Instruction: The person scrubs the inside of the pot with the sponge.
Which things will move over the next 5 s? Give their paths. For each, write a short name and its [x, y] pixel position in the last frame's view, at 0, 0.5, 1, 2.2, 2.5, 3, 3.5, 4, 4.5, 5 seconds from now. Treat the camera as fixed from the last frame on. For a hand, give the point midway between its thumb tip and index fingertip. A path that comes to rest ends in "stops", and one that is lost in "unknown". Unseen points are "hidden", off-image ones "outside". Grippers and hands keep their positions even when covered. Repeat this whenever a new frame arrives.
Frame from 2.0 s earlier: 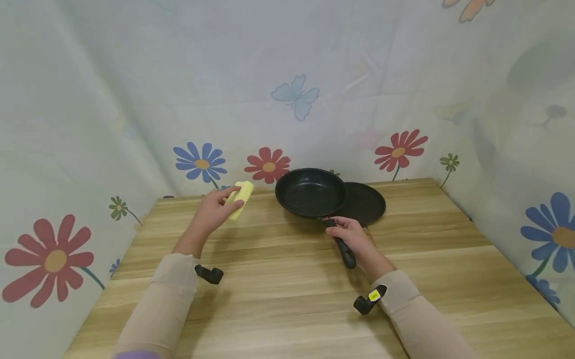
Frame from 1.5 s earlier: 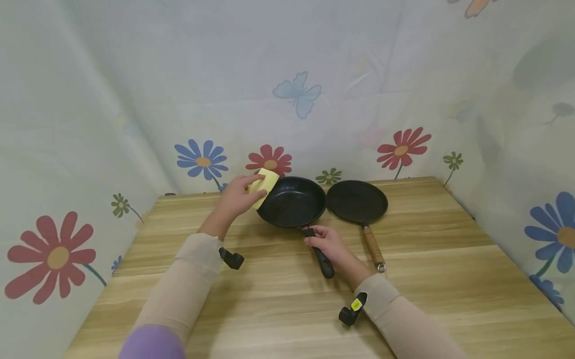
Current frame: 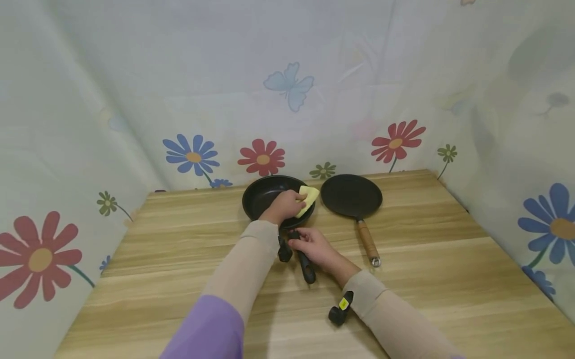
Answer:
yellow sponge: [306, 199] [307, 208] [302, 215] [268, 217] [265, 210] [267, 197] [274, 192] [281, 191] [292, 192] [299, 196]
left hand: [300, 199] [297, 214] [292, 220] [259, 217] [255, 209] [256, 197] [262, 187] [273, 185] [283, 188] [291, 193]

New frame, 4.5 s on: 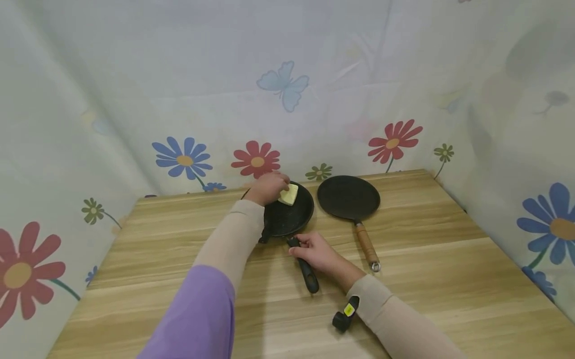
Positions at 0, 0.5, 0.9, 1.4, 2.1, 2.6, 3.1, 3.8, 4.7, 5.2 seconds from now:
yellow sponge: [287, 194] [296, 199] [296, 203] [292, 204] [272, 191] [276, 198] [288, 205] [293, 218] [277, 226] [265, 224]
left hand: [279, 190] [287, 195] [289, 199] [285, 199] [262, 191] [267, 199] [283, 204] [289, 220] [269, 230] [256, 222]

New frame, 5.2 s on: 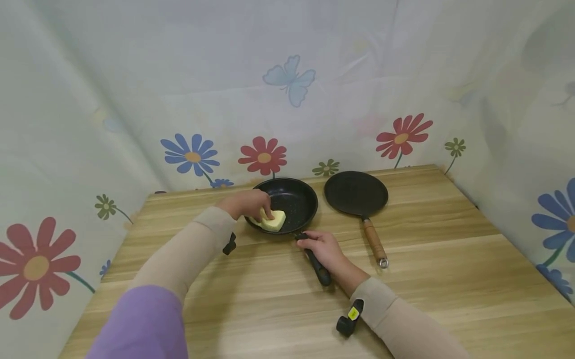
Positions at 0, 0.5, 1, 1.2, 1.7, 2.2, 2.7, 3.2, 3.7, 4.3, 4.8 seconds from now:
yellow sponge: [271, 220] [272, 212] [276, 204] [278, 201] [281, 196] [292, 212] [296, 212] [283, 195] [283, 209] [285, 205] [278, 200]
left hand: [262, 218] [264, 210] [268, 203] [269, 201] [273, 195] [284, 212] [291, 213] [274, 197] [280, 209] [276, 206] [269, 206]

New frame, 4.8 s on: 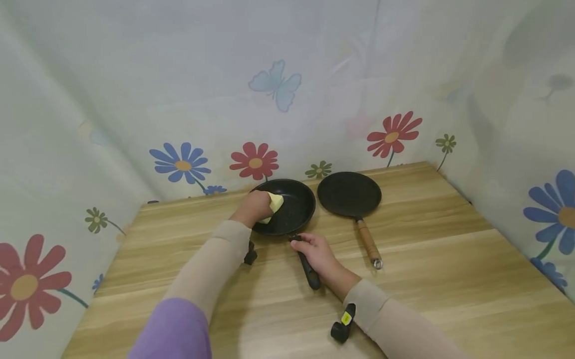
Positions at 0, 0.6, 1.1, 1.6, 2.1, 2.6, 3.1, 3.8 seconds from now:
yellow sponge: [271, 204] [292, 209] [243, 188] [214, 206] [215, 211] [220, 214] [226, 214] [225, 209]
black frying pan with black handle: [279, 207] [278, 208] [303, 195] [346, 178] [394, 172] [418, 177] [418, 182] [416, 188]
left hand: [263, 210] [283, 212] [239, 191] [210, 204] [210, 210] [216, 213] [221, 212] [223, 213]
right hand: [286, 240] [288, 239] [317, 225] [356, 210] [404, 204] [428, 209] [429, 213] [428, 216]

